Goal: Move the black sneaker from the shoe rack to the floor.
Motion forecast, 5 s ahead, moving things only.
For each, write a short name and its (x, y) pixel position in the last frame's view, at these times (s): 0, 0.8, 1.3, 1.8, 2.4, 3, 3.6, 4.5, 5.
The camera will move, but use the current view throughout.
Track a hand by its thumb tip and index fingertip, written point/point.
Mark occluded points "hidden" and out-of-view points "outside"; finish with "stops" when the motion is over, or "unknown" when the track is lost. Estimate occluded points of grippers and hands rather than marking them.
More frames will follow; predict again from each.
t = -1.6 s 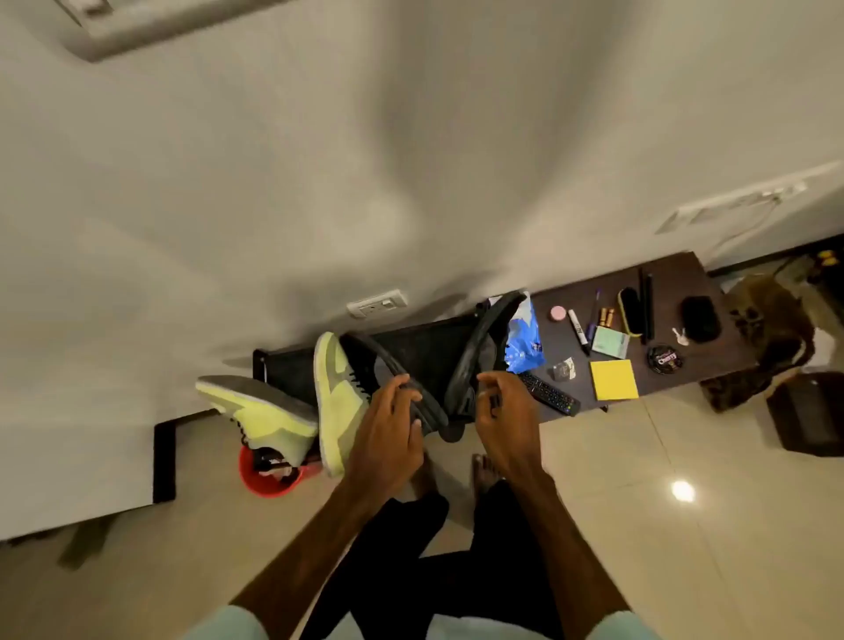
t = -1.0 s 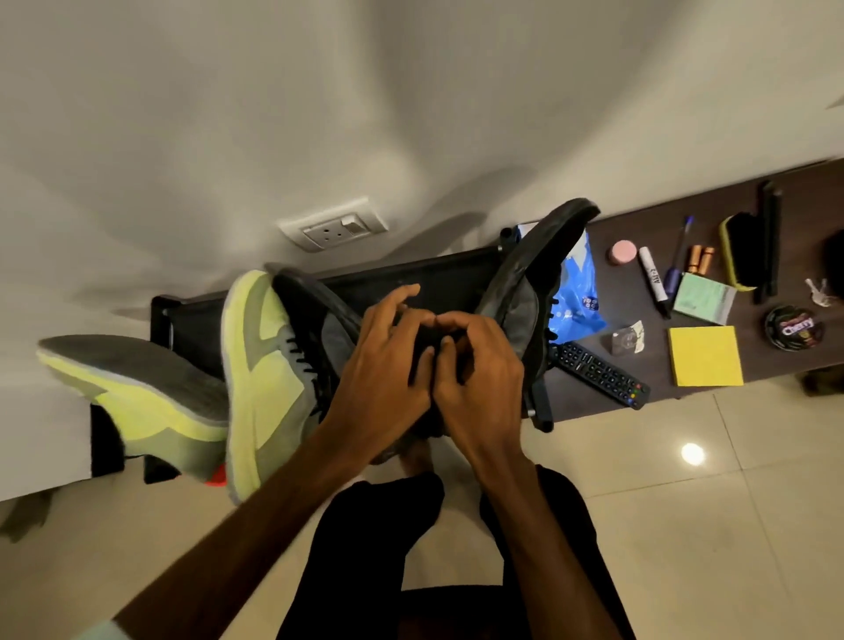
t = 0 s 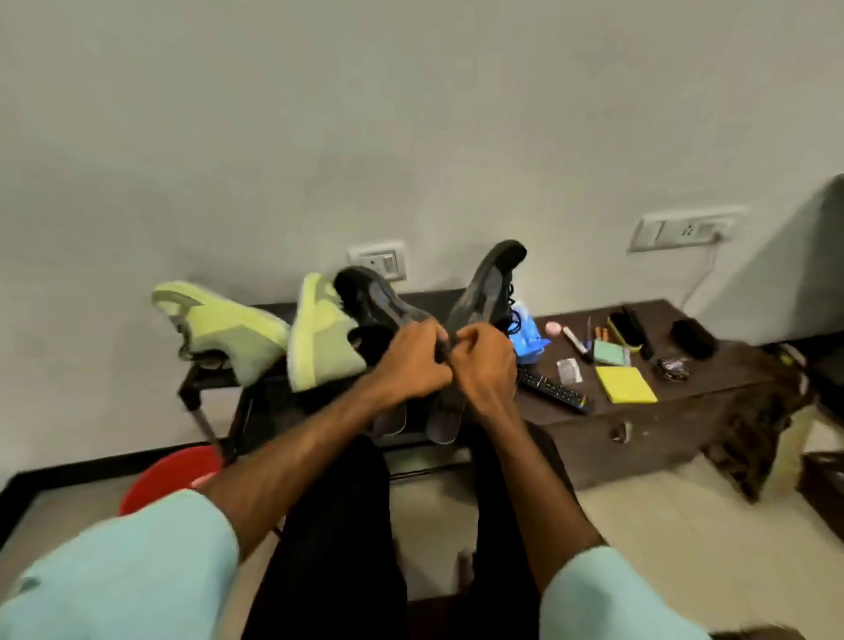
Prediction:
black sneaker: (380, 309) (380, 309) (386, 315) (396, 307) (397, 305) (451, 265) (604, 361) (636, 514) (603, 507)
black sneaker: (485, 293) (485, 293) (484, 295) (458, 284) (451, 283) (515, 274) (678, 383) (672, 549) (638, 541)
left hand: (444, 373)/(442, 351) (417, 365)/(379, 354) (429, 341)/(395, 351) (427, 338)/(414, 341) (434, 331)/(412, 342) (481, 298)/(449, 289) (635, 393)/(587, 369) (660, 566)/(625, 528) (608, 562)/(591, 530)
right hand: (460, 352)/(454, 342) (466, 342)/(481, 350) (466, 332)/(474, 340) (462, 322)/(470, 321) (457, 329)/(468, 323) (511, 299)/(533, 296) (660, 399)/(686, 394) (659, 571)/(678, 570) (619, 591)/(626, 591)

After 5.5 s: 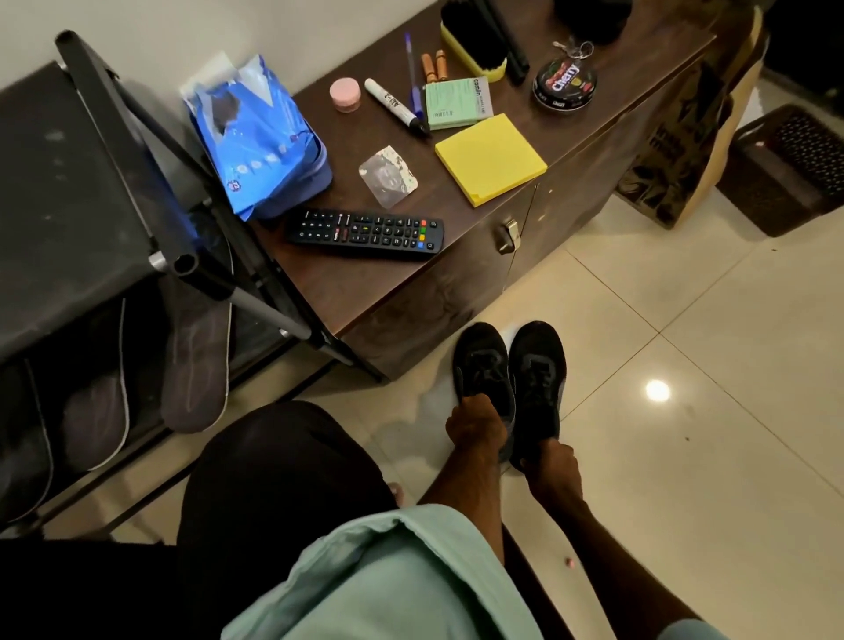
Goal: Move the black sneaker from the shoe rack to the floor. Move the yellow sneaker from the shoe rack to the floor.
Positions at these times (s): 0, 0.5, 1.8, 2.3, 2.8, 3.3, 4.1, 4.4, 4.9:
black sneaker: (483, 375) (482, 380) (472, 480) (472, 480) hidden hidden hidden hidden hidden
black sneaker: (537, 385) (536, 386) (557, 508) (557, 508) hidden hidden hidden hidden hidden
left hand: (497, 426)/(481, 404) (491, 436)/(473, 419) (512, 357)/(500, 339) (76, 295)/(75, 259) outside outside outside outside outside
right hand: (525, 464)/(540, 459) (532, 466)/(541, 462) (504, 375)/(502, 362) (127, 322)/(141, 297) outside outside outside outside outside

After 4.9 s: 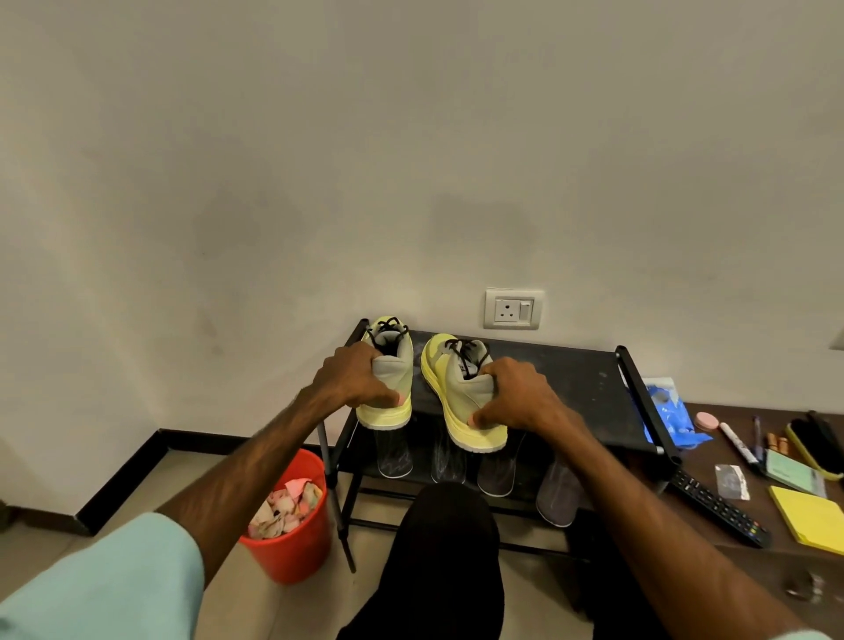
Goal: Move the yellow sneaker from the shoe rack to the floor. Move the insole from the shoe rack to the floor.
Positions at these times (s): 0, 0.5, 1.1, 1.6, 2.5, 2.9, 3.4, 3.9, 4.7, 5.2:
yellow and grey sneaker: (386, 369) (337, 340) (130, 586) outside outside outside outside stops
yellow and grey sneaker: (462, 389) (413, 351) (239, 552) outside (230, 623) (234, 632) outside stops
left hand: (403, 401)/(382, 368) (370, 399)/(336, 370) (143, 621)/(111, 590) outside outside outside (230, 603)/(234, 606) (357, 478)/(361, 475) (525, 506)/(521, 524) (497, 487)/(495, 502)
right hand: (467, 425)/(478, 383) (421, 411)/(433, 383) (238, 574)/(227, 512) outside/(238, 610) outside outside (232, 596)/(247, 594) (379, 477)/(368, 478) (549, 519)/(560, 530) (548, 510)/(550, 518)

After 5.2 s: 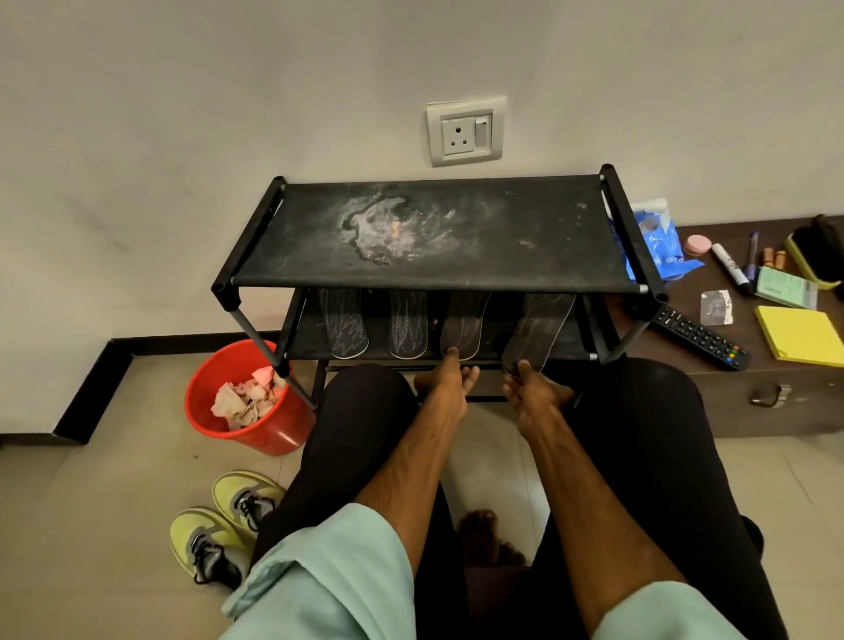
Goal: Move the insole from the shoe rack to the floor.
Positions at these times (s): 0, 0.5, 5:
dark grey insole: (462, 325) (485, 329) hidden
dark grey insole: (538, 333) (535, 326) (525, 430)
left hand: (460, 351)/(460, 366) (491, 361)/(494, 368) unknown

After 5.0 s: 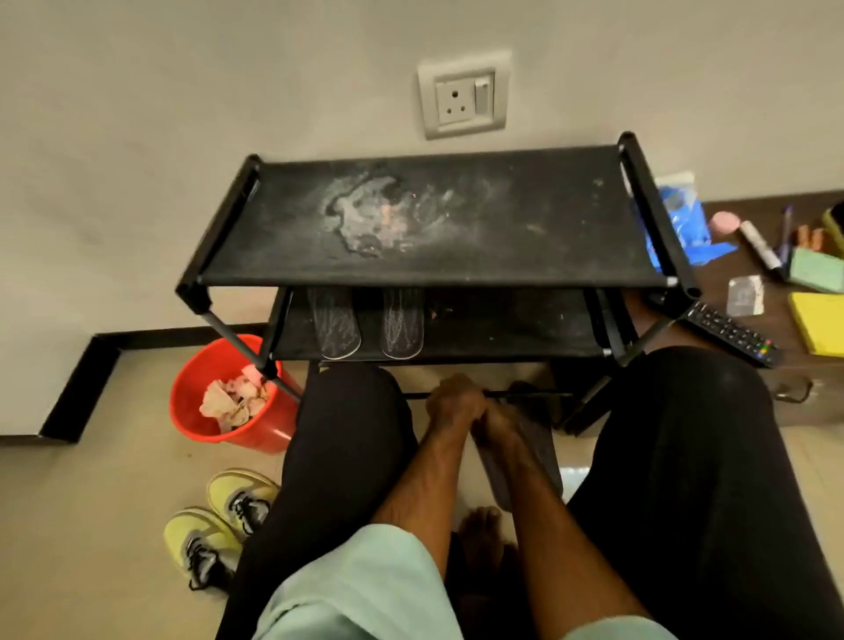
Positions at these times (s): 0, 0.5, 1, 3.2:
black insole with white streaks: (335, 323) (335, 323) (335, 323) (305, 341)
black insole with white streaks: (402, 323) (402, 323) (402, 323) (369, 336)

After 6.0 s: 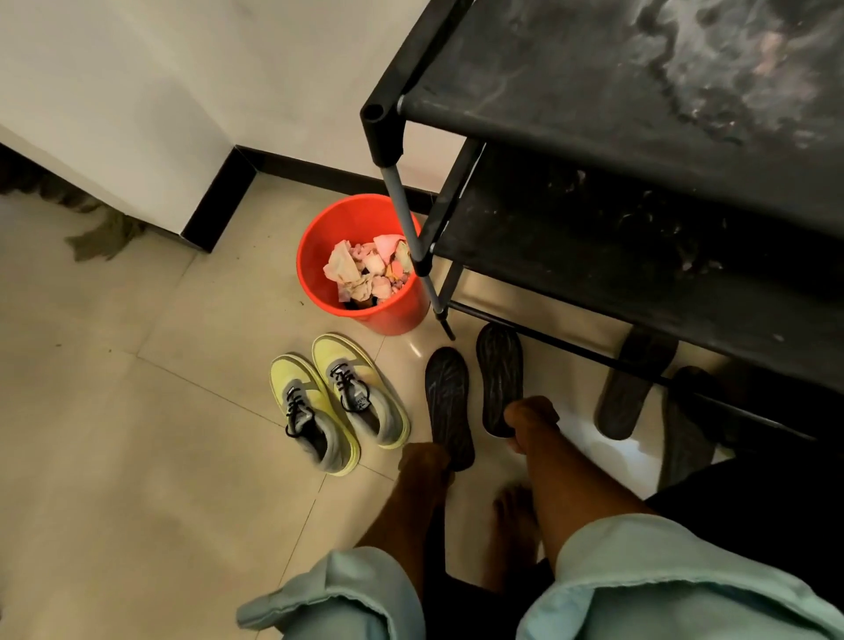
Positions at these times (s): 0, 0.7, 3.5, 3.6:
black insole with white streaks: (448, 404) (471, 377) (447, 452) (447, 452)
black insole with white streaks: (500, 377) (518, 377) (494, 425) (494, 425)
left hand: (444, 465)/(444, 464) (460, 426)/(458, 430) (510, 359)/(512, 372) (528, 355)/(525, 373)

